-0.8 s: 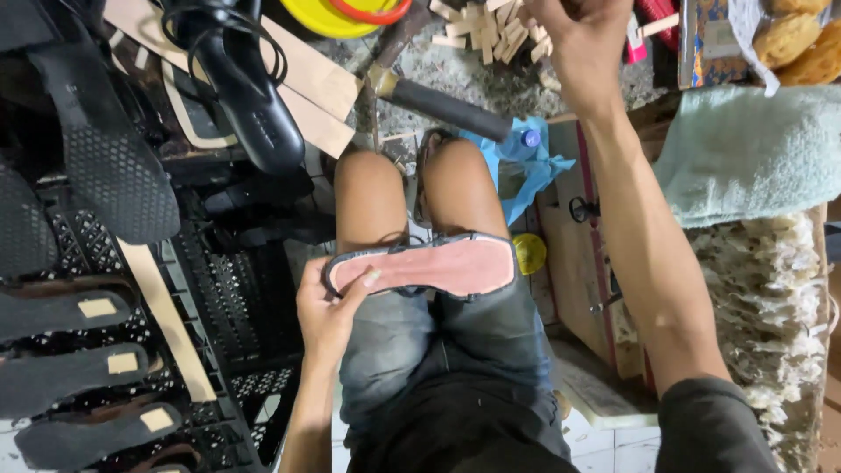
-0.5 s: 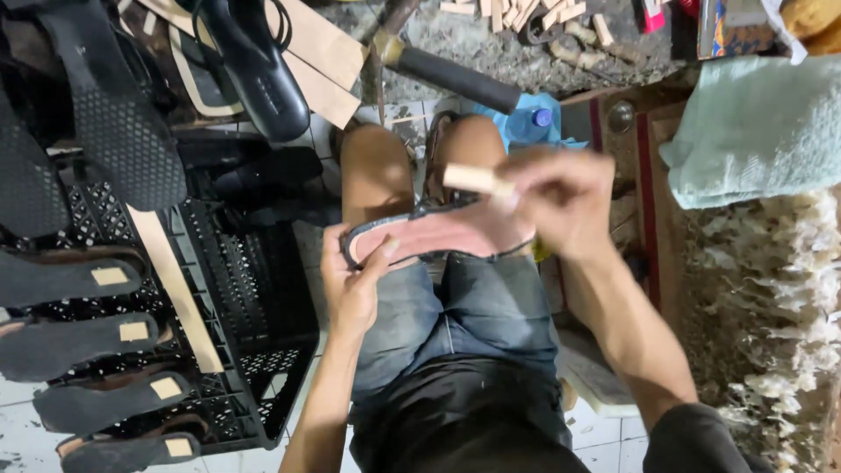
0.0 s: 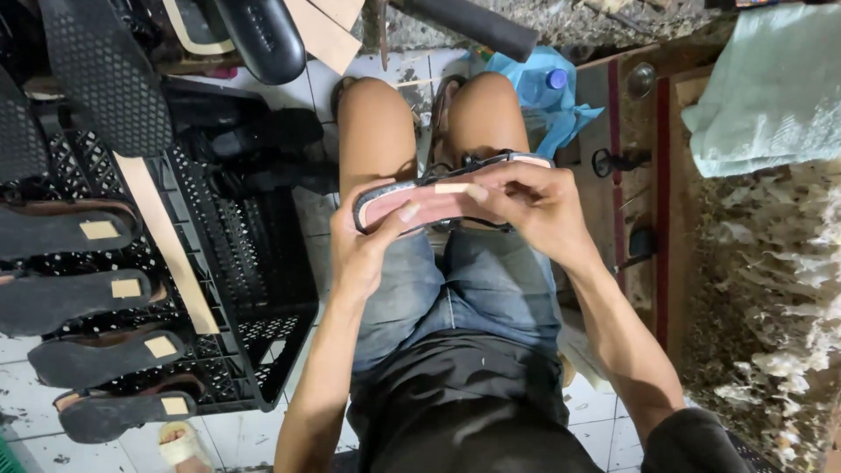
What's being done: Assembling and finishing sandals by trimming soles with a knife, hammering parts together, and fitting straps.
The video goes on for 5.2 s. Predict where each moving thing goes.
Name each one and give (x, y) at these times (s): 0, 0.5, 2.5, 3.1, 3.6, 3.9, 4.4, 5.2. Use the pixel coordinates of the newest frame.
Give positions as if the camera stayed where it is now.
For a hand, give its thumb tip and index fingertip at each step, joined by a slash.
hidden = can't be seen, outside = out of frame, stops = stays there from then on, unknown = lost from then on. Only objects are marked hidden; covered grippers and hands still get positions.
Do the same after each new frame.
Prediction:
black sandal with pink underside: (451, 201) (454, 195) (457, 186) stops
small beige strip: (455, 188) (428, 200) (427, 179) (414, 175) stops
small beige strip: hidden hidden hidden outside (457, 118) (481, 102) (548, 32) outside
left hand: (414, 206)/(389, 179) (418, 222)/(396, 183) (406, 178)/(396, 172) (399, 163)/(384, 146) (457, 118)/(442, 92) (488, 119)/(484, 91) (552, 65)/(551, 12) outside
right hand: (470, 192)/(471, 182) (447, 199)/(446, 193) outside outside (464, 137)/(461, 128) (479, 128)/(475, 122) (543, 52)/(543, 53) outside

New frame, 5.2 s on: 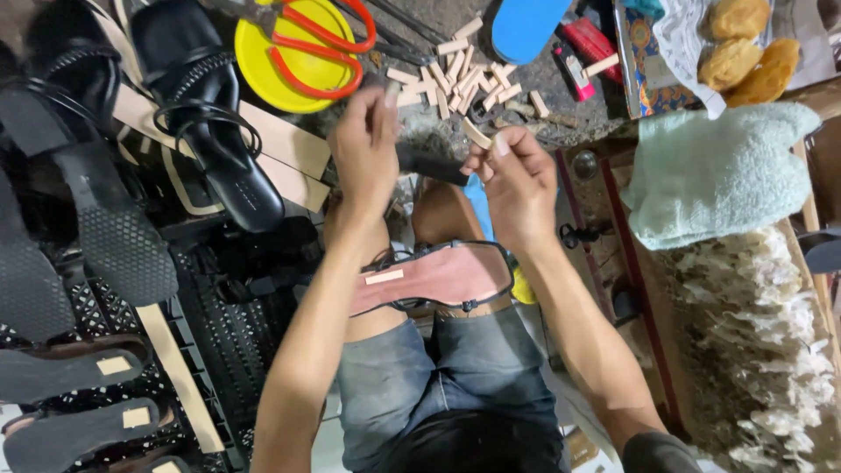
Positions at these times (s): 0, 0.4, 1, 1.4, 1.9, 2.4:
small beige strip: (477, 134) (473, 216) (425, 346) (401, 354) (386, 322) (392, 314)
left hand: (386, 95)/(393, 99) (408, 136)/(407, 117) (404, 351)/(411, 335) (383, 344)/(389, 351) (349, 321)/(327, 299) (383, 318)/(336, 297)
right hand: (498, 141)/(491, 143) (497, 216)/(491, 199) (435, 353)/(435, 334) (408, 363)/(404, 354) (400, 320)/(401, 310) (406, 314)/(412, 306)

